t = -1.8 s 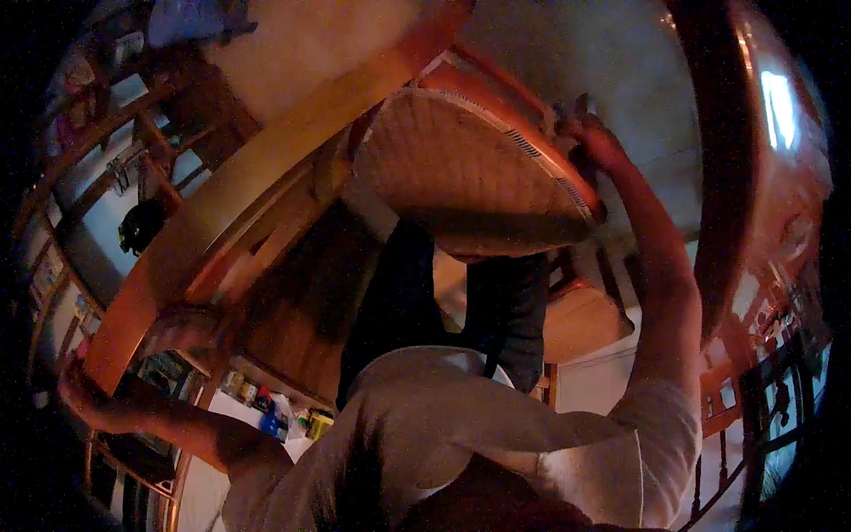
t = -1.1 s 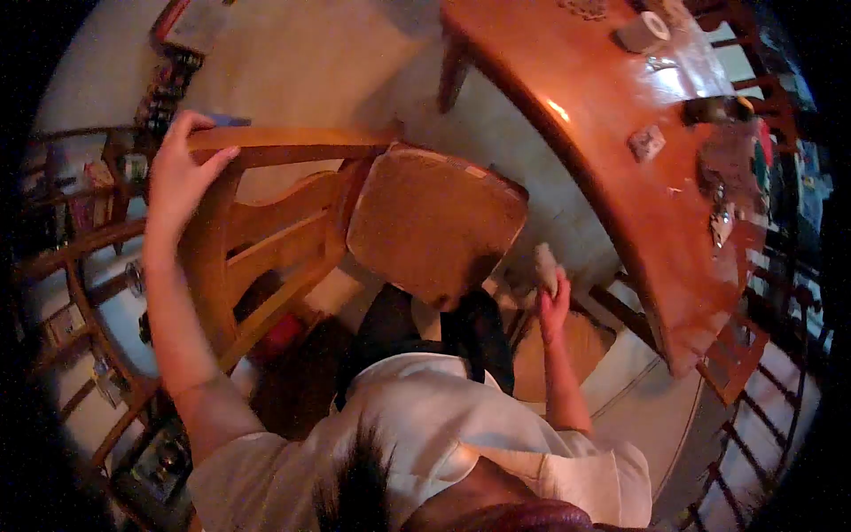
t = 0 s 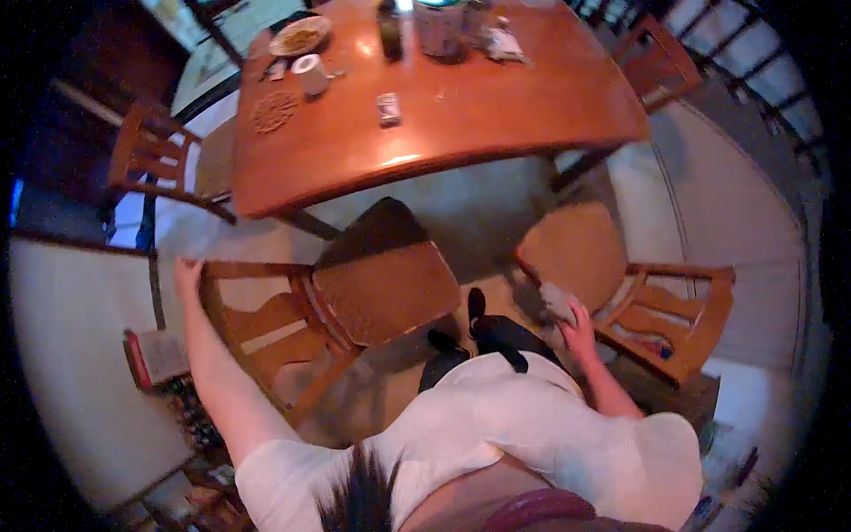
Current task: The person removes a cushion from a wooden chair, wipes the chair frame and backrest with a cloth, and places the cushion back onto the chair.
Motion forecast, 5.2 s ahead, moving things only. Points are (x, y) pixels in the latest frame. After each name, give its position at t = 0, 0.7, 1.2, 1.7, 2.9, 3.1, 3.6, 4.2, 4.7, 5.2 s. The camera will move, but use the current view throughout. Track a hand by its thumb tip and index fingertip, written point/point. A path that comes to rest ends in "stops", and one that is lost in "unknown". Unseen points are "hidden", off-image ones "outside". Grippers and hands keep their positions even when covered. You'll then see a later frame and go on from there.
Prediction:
grey cleaning cloth: (557, 303) (605, 303) (716, 383) (698, 360) (727, 288) (727, 291) (721, 317) (710, 331) (715, 339) (704, 318)
wooden dining chair: (620, 295) (620, 295) (620, 295) (620, 295) (642, 302) (641, 302) (639, 304) (651, 306) (706, 297) (706, 297)
wooden dining chair with brown cushion: (322, 303) (345, 308) stops
left hand: (202, 255)/(186, 251) (362, 347)/(354, 340) (377, 285)/(374, 285) (497, 325)/(496, 323) (680, 392)/(699, 360) (680, 391)/(696, 358) unknown
right hand: (562, 321)/(567, 299) (603, 314)/(615, 301) (704, 381)/(716, 378) (686, 380)/(700, 363) (733, 279)/(737, 275) (731, 289)/(735, 288) (717, 324)/(729, 312) (709, 345)/(714, 329) (733, 341)/(723, 335) (728, 314)/(713, 309)

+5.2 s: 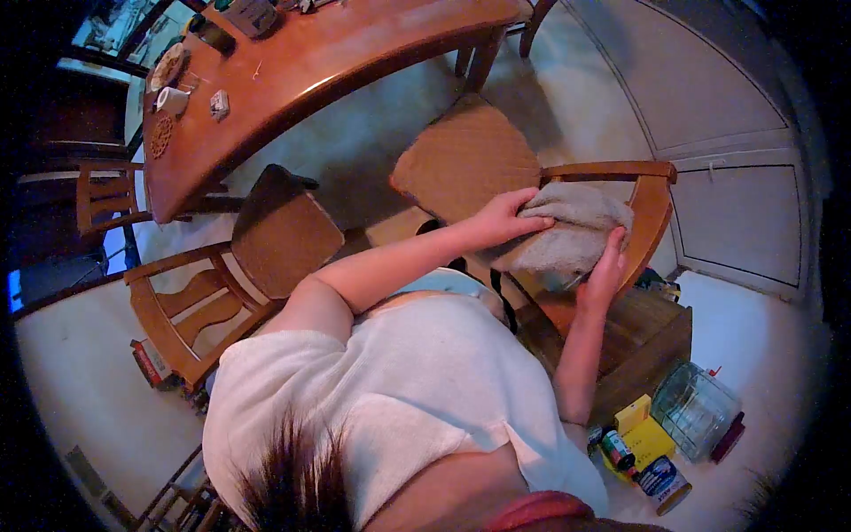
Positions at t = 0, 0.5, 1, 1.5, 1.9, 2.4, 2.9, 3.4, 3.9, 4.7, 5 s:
grey cleaning cloth: (569, 230) (529, 202) (545, 208) (580, 277) (626, 230) (569, 241) (565, 249) (542, 219) (594, 213) (549, 192) (526, 153)
wooden dining chair: (543, 186) (543, 186) (543, 186) (543, 186) (586, 211) (586, 208) (585, 202) (593, 205) (587, 198) (594, 207) (594, 204)
left hand: (549, 220)/(549, 201) (528, 170)/(531, 157) (549, 215)/(558, 207) (582, 303)/(603, 289) (637, 256)/(656, 240) (581, 234)/(590, 227) (581, 256)/(581, 251) (563, 215)/(558, 217) (608, 234)/(605, 231) (571, 192)/(568, 186) (552, 149)/(552, 149)
right hand: (621, 222)/(605, 214) (565, 209)/(564, 208) (482, 224)/(493, 198) (656, 278)/(657, 266) (645, 274)/(648, 263) (644, 271)/(646, 263) (639, 274)/(642, 268) stops

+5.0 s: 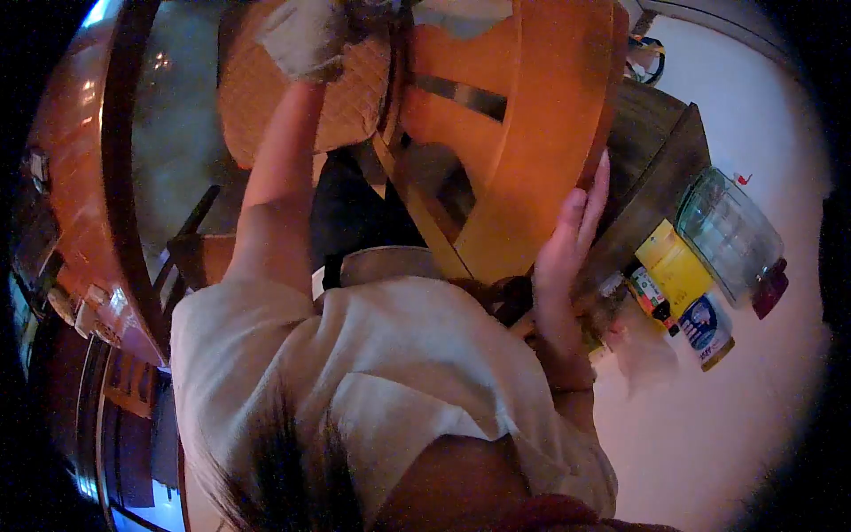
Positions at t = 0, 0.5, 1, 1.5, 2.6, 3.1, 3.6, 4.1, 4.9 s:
grey cleaning cloth: (308, 36) (395, 23) outside outside (580, 242) (658, 138) (433, 17) (440, 157) (446, 171)
wooden dining chair: (415, 100) (424, 98) (423, 99) (418, 92) (422, 184) (453, 187) (413, 130) (375, 102) (410, 96)
left hand: outside (404, 13)/(401, 7) outside outside (609, 320)/(631, 282) (540, 275)/(572, 210) (534, 264)/(538, 179) (397, 212)/(387, 159) (370, 154)/(370, 138)
right hand: (580, 187)/(600, 152) (582, 187)/(601, 152) (579, 185)/(601, 149) (574, 186)/(597, 150) (609, 302)/(650, 243) (699, 161)/(705, 138) outside (434, 129)/(436, 117) (510, 261)/(499, 243)

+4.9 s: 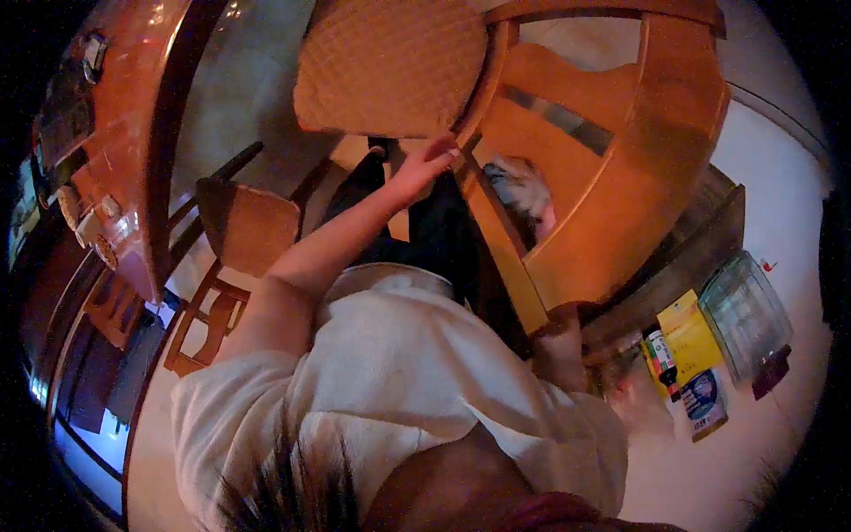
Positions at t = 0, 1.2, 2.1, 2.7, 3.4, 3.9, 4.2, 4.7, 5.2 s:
grey cleaning cloth: (519, 189) (505, 29) (427, 105) (298, 106) (363, 139) (350, 49) (434, 36) (392, 29) (424, 52)
wooden dining chair: (508, 106) (510, 112) (577, 135) stops
tan quilted seat cushion: (390, 66) (390, 66) (390, 66) (376, 53) (411, 36) (490, 99) (484, 122) (490, 127) (490, 125)
left hand: (456, 149)/(455, 135) (503, 32)/(500, 24) (402, 115)/(420, 95) (300, 107)/(290, 94) (360, 148)/(369, 104) (352, 55)/(341, 34) (448, 75)/(456, 62) (430, 45)/(426, 13) (463, 72)/(472, 50)
right hand: (558, 291)/(550, 272) (634, 188)/(643, 165) (420, 188)/(469, 119) (350, 99)/(356, 92) (398, 64)/(420, 49) (523, 152)/(559, 134) (528, 161)/(562, 153) (533, 175)/(552, 174) (529, 179)/(551, 175)

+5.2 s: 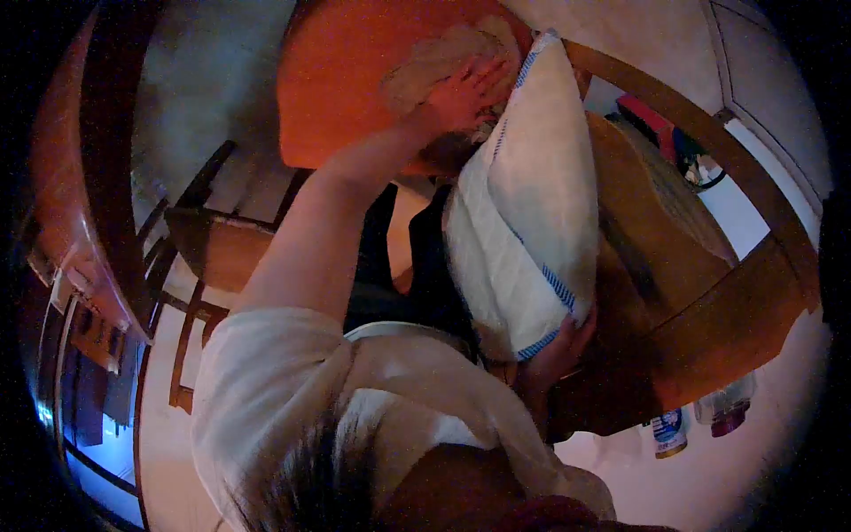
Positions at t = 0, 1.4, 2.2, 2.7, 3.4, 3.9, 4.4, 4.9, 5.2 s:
grey cleaning cloth: (445, 73) (397, 69) (471, 50) (420, 22) (286, 130) (288, 133) (290, 136) (282, 130) (257, 147)
tan quilted seat cushion: (528, 206) (523, 213) (527, 208) (520, 209) (513, 207) (512, 201) (509, 205) (481, 194) (442, 123)
left hand: (495, 109)/(510, 80) (445, 80)/(442, 47) (484, 54)/(497, 34) outside (282, 111)/(283, 100) outside (288, 131)/(294, 125) (273, 129)/(275, 119) (223, 153)/(239, 136)
right hand: (569, 312)/(587, 293) (561, 307)/(580, 290) (568, 304)/(585, 289) (553, 309)/(580, 290) (550, 302)/(571, 281) (554, 304)/(572, 285) (548, 294)/(564, 274) (490, 303)/(510, 270) (421, 252)/(433, 214)

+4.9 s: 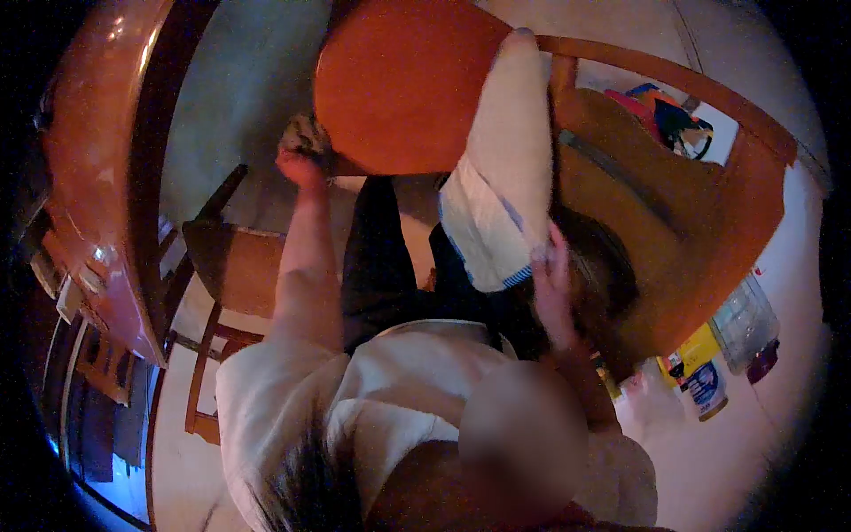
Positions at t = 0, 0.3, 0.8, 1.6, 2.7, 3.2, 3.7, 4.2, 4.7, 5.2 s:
grey cleaning cloth: (306, 138) (294, 140) (430, 179) (621, 383) (614, 363) (586, 376) (680, 302) (738, 198) (704, 218) (665, 329)
wooden dining chair: (572, 153) (572, 153) (572, 153) (572, 153) (593, 200) (571, 203) (561, 231) (533, 205) (484, 226) (469, 275)
tan quilted seat cushion: (503, 173) (461, 105) (468, 96) (389, 78) stops
left hand: (298, 137)/(298, 129) (262, 143)/(277, 130) (449, 103)/(460, 109) (616, 417)/(656, 358) (687, 317)/(724, 250) (658, 332)/(706, 266) (634, 372)/(672, 315) (568, 381)/(616, 360) (493, 412)/(534, 400) (438, 431)/(454, 412)
right hand: (535, 246)/(547, 217) (479, 186)/(484, 158) (471, 213)/(483, 181) (554, 405)/(637, 345) (619, 348)/(616, 337) (579, 370)/(575, 359) (689, 308)/(696, 279) (749, 195)/(749, 143) (702, 209)/(712, 168) (654, 337)/(690, 289)

